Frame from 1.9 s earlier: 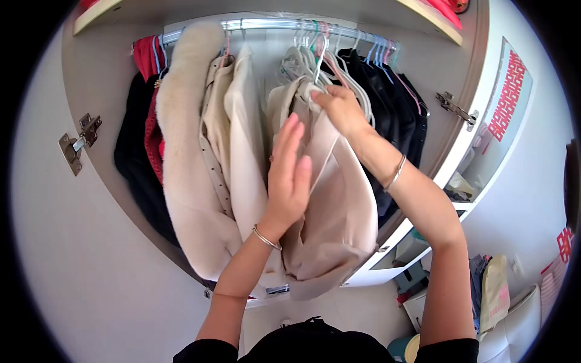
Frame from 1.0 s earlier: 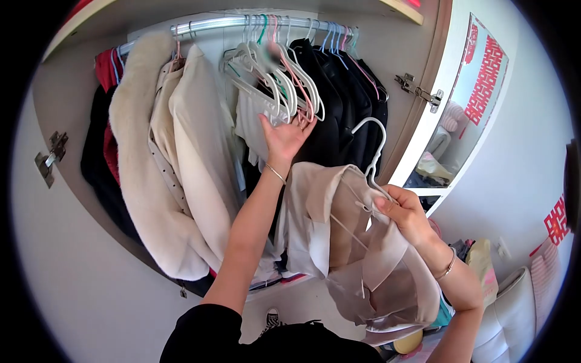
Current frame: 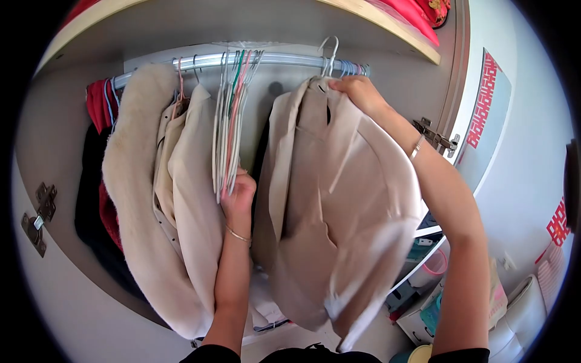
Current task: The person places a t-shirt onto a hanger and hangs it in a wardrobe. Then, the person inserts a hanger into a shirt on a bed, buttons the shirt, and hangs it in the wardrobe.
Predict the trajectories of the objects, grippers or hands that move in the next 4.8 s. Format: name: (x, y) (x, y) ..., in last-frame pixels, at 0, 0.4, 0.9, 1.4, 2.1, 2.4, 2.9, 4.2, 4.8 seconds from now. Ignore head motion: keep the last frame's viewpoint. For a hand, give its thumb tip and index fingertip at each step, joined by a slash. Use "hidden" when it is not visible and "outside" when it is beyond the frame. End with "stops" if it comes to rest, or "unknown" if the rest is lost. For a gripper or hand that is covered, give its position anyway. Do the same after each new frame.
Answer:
beige blazer on hanger: (336, 204) (295, 181) (305, 193) (299, 233) stops
cream blazer with gold buttons: (195, 191) (195, 191) (195, 191) (195, 191) (215, 231) (227, 210) (233, 209) (356, 335) (355, 272)
bunch of empty hangers: (231, 127) (210, 131) (219, 152) (238, 161) (238, 161) (238, 161) (238, 161) (238, 161) (240, 140)
left hand: (220, 165)/(222, 158) (201, 172)/(211, 151) (212, 183)/(233, 152) (242, 200)/(264, 182) (209, 239)/(187, 215) (225, 234)/(205, 205) (218, 240)/(194, 212) (304, 355)/(313, 350) (287, 179)/(274, 158)
right hand: (328, 87)/(334, 94) (298, 97)/(300, 99) (316, 135)/(313, 109) (311, 155)/(302, 148) (178, 139)/(185, 127) (197, 119)/(203, 111) (189, 91)/(192, 92) (389, 321)/(381, 326) (383, 236)/(377, 241)

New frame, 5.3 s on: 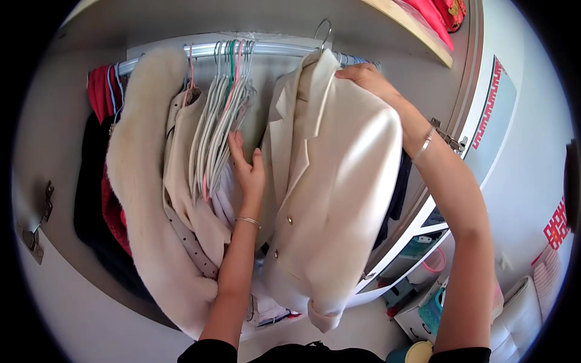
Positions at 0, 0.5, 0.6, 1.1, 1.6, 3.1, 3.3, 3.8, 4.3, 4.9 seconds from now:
cream blazer with gold buttons: (329, 186) (307, 185) (310, 185) (322, 185) (326, 198) (308, 164) (316, 170) (319, 173) (291, 187) (311, 192)
bunch of empty hangers: (225, 118) (244, 133) (244, 133) (244, 133) (244, 133) (244, 133) (244, 133) (244, 133) (244, 133) hidden
left hand: (257, 152)/(230, 134) (295, 171)/(285, 151) (307, 179)/(301, 160) (306, 202)/(298, 185) (266, 192)/(261, 187) (280, 193)/(280, 188) (298, 224)/(286, 209) (300, 232)/(302, 227) (267, 197)/(269, 193) (314, 310)/(318, 311)
right hand: (338, 71)/(337, 80) (318, 111)/(323, 102) (322, 127)/(324, 112) (334, 210)/(333, 205) (300, 248)/(301, 246) (291, 238)/(302, 217) (287, 247)/(293, 229) (303, 286)/(300, 279) (336, 335)/(332, 331) outside

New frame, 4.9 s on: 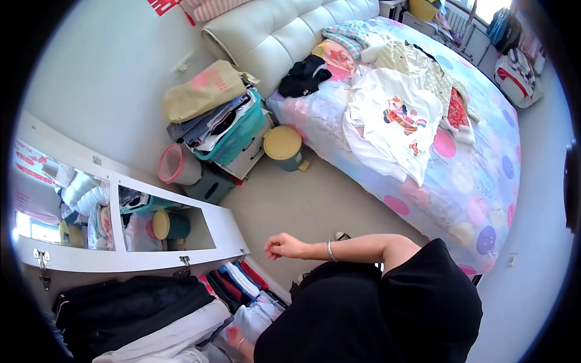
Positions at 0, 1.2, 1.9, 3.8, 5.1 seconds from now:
white t-shirt with horse print: (395, 120) (395, 120) (405, 122) (467, 97) (443, 126)
left hand: (230, 314)/(229, 311) (369, 138)/(368, 140) (358, 142)/(359, 147) (435, 42)/(436, 40) (393, 106)/(397, 109)
right hand: (271, 250)/(266, 252) (420, 152)/(420, 158) (472, 188)/(469, 187) (518, 103)/(517, 102) (496, 127)/(490, 122)

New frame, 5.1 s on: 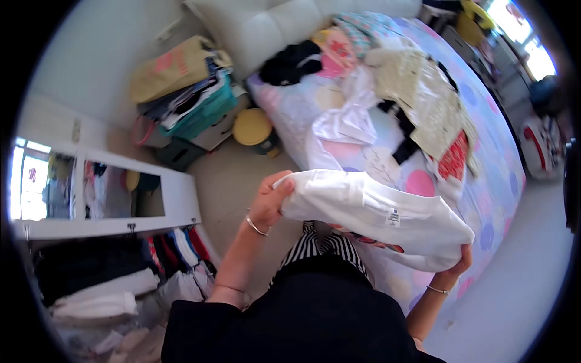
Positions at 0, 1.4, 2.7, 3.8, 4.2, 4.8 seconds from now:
white t-shirt with horse print: (377, 218) outside outside (113, 337) (143, 317) (330, 268)
white hanger: hidden hidden (77, 345) (165, 256) (261, 224) (417, 204)
left hand: (291, 182)/(300, 184) outside outside (96, 319)/(97, 312) (118, 297)/(121, 286) (313, 241)/(316, 221)
right hand: (465, 245)/(462, 230) (145, 329)/(144, 328) unknown

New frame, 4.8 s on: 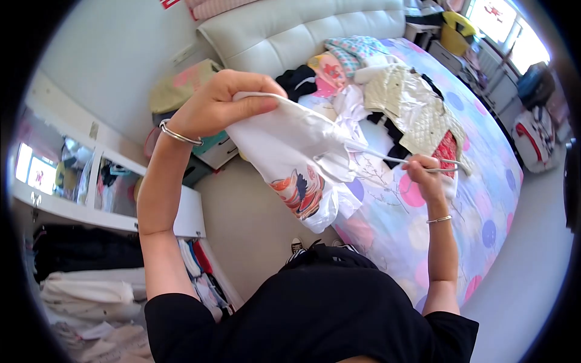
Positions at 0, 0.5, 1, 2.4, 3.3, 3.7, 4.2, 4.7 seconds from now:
white t-shirt with horse print: (300, 163) (330, 172) (349, 149) (360, 184) (336, 180) (331, 187) (326, 185) (323, 197)
white hanger: (386, 159) (417, 179) (402, 193) (406, 151) (318, 137) (293, 152) (286, 149) (301, 170)
left hand: (277, 106)/(281, 107) (324, 125)/(329, 110) (330, 39)/(323, 46) (373, 126)/(380, 118) (280, 135)/(280, 129) (273, 157)/(275, 153) (254, 155)/(264, 143) (267, 169)/(295, 160)
right hand: (411, 163)/(406, 170) (446, 183)/(431, 191) (431, 188)/(422, 198) (394, 199)/(391, 187) (403, 180)/(406, 186) (410, 174)/(408, 168) (401, 176)/(395, 166) (398, 186)/(391, 183)

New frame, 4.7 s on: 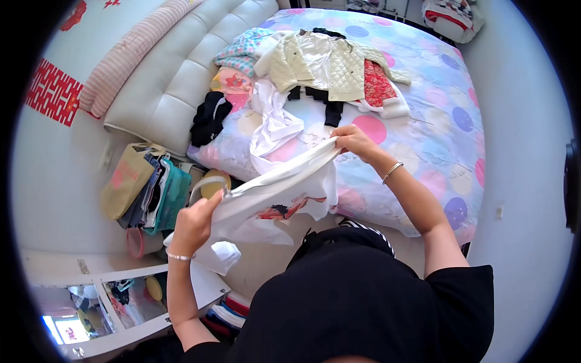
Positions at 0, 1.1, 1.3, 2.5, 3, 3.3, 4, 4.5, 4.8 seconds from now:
white t-shirt with horse print: (272, 200) (212, 234) (202, 246) (194, 291) (208, 287) (217, 254) (211, 257) (170, 321) outside
white hanger: (236, 192) (174, 162) (107, 142) (150, 259) (139, 267) (119, 289) (91, 327) hidden hidden
left hand: (210, 210)/(223, 188) (164, 188)/(163, 178) (104, 206)/(107, 205) (116, 262)/(112, 259) (218, 231)/(208, 225) (212, 222)/(209, 209) (221, 251)/(223, 250) (221, 322)/(223, 321) (234, 362)/(236, 361)
right hand: (337, 142)/(329, 143) (195, 145)/(190, 140) (152, 90)/(151, 83) (103, 256)/(122, 246) (51, 268)/(75, 271) unknown

